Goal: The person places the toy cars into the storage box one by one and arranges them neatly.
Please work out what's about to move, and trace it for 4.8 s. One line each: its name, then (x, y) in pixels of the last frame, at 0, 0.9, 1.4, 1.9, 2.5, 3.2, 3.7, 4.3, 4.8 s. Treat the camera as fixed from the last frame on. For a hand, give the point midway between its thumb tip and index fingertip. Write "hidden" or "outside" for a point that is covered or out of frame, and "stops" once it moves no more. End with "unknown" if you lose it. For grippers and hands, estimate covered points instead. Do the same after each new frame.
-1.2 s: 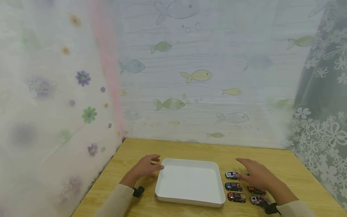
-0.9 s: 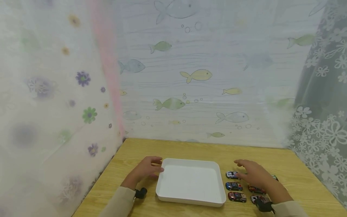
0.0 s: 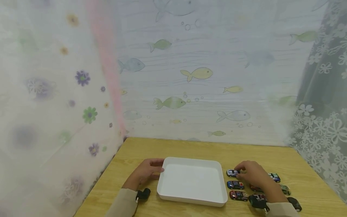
white and blue toy car: (233, 173) (219, 163) (202, 164) (184, 167) (176, 167) (174, 168) (174, 163) stops
right hand: (234, 174) (221, 165) (203, 165) (186, 167) (177, 169) (174, 169) (178, 166) (195, 156) (217, 163)

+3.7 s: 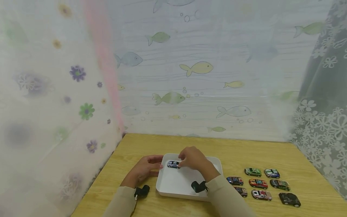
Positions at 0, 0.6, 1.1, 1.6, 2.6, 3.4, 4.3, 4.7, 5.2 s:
dark blue toy car: (235, 181) (235, 181) (235, 181) (235, 181) (230, 175) (229, 175) (223, 163) (215, 158) (204, 158)
right hand: (177, 162) (194, 153) (217, 160) (231, 166) (231, 176) (231, 176) (224, 166) (217, 161) (207, 161)

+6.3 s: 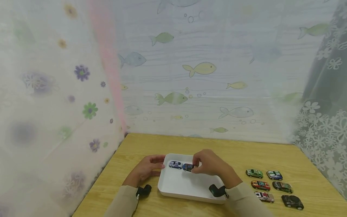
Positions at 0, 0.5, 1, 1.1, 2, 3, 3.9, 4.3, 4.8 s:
dark blue toy car: (189, 168) (181, 169) (175, 172) (175, 172) (174, 174) stops
right hand: (192, 169) (184, 171) (178, 172) (178, 172) (176, 175) (184, 170) (215, 173) (230, 179) (237, 190)

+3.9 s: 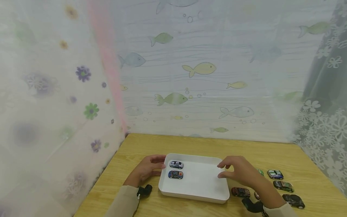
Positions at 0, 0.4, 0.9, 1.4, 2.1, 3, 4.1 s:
dark red and black toy car: (241, 192) (241, 192) (241, 192) (241, 192) (240, 192) (240, 192) (237, 186)
right hand: (216, 172) (231, 178) (238, 190) (241, 191) (241, 193) (241, 194) (238, 189)

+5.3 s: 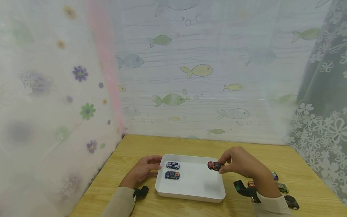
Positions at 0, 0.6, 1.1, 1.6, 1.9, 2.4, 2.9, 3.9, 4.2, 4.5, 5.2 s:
dark red and black toy car: (215, 166) (206, 167) (192, 168) (183, 173) (179, 176) (174, 180) (171, 184) stops
right hand: (216, 169) (207, 170) (193, 171) (184, 174) (180, 176) (175, 180) (172, 184) (171, 186) (172, 184) (178, 177) (208, 169)

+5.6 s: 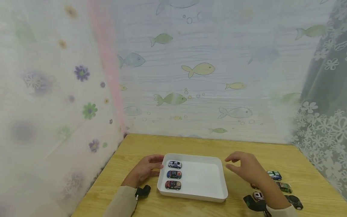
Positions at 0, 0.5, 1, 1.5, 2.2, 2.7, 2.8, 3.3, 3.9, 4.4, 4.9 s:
green toy car: (254, 174) (254, 174) (254, 174) (254, 174) (251, 173) (242, 172) (242, 172) (239, 172) (231, 164) (217, 161) (206, 164)
right hand: (224, 164) (238, 161) (246, 166) (251, 172) (251, 173) (243, 172) (242, 171) (240, 171) (232, 165) (218, 162) (206, 164)

